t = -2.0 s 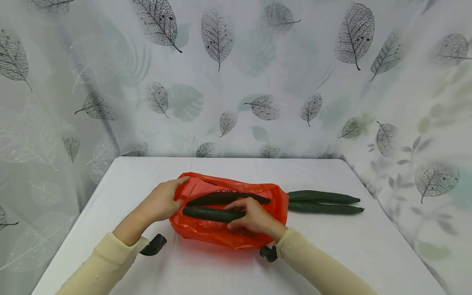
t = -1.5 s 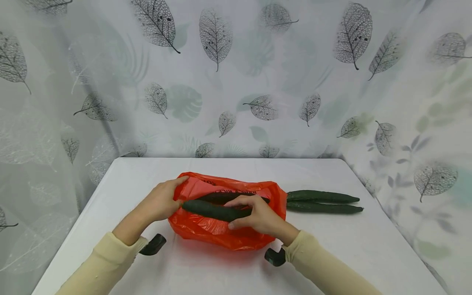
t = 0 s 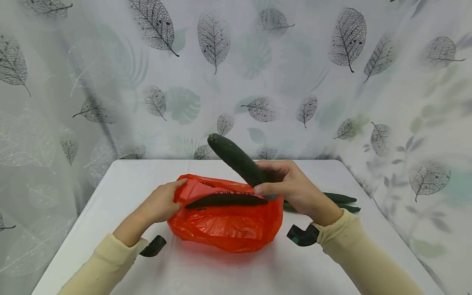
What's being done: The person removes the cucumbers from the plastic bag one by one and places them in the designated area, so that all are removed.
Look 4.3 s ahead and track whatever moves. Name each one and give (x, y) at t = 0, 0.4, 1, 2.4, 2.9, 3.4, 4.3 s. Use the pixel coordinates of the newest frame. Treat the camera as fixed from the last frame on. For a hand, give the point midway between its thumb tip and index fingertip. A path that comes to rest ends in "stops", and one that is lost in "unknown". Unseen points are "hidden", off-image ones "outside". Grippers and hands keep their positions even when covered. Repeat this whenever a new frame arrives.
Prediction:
dark green cucumber: (244, 166) (261, 174) (293, 199) (319, 216) stops
right hand: (251, 179) (267, 182) (293, 202) (322, 219) (322, 220) (322, 219) (320, 216)

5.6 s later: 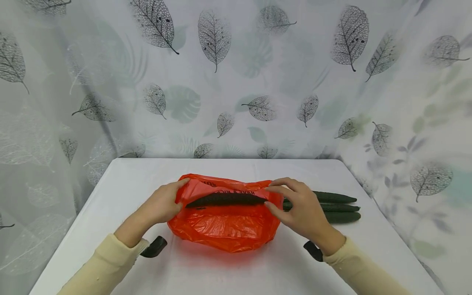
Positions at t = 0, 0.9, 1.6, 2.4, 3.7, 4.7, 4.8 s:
dark green cucumber: (227, 198) (227, 198) (227, 198) (227, 198) (221, 201) (221, 215) (221, 215)
right hand: (268, 199) (226, 185) (220, 187) (215, 199) (220, 202) (222, 215) (222, 215)

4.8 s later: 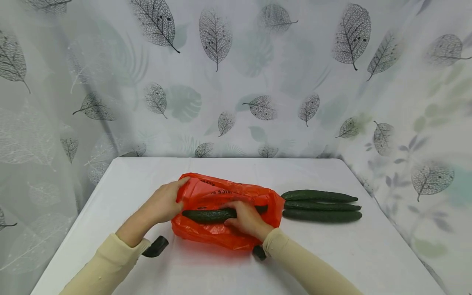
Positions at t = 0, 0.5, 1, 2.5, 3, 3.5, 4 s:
dark green cucumber: (223, 215) (222, 215) (219, 216) (229, 178) (263, 162) (291, 165) (296, 199)
right hand: (223, 215) (222, 217) (221, 218) (235, 191) (263, 174) (290, 179) (301, 203)

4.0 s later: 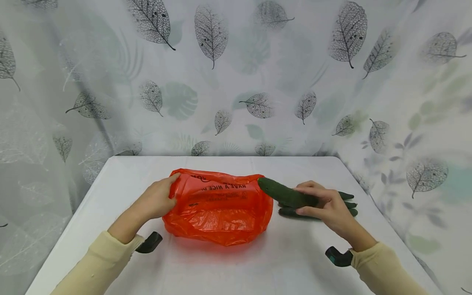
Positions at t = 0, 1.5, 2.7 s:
dark green cucumber: (293, 197) (317, 224) (317, 224)
right hand: (297, 201) (319, 226) (307, 226)

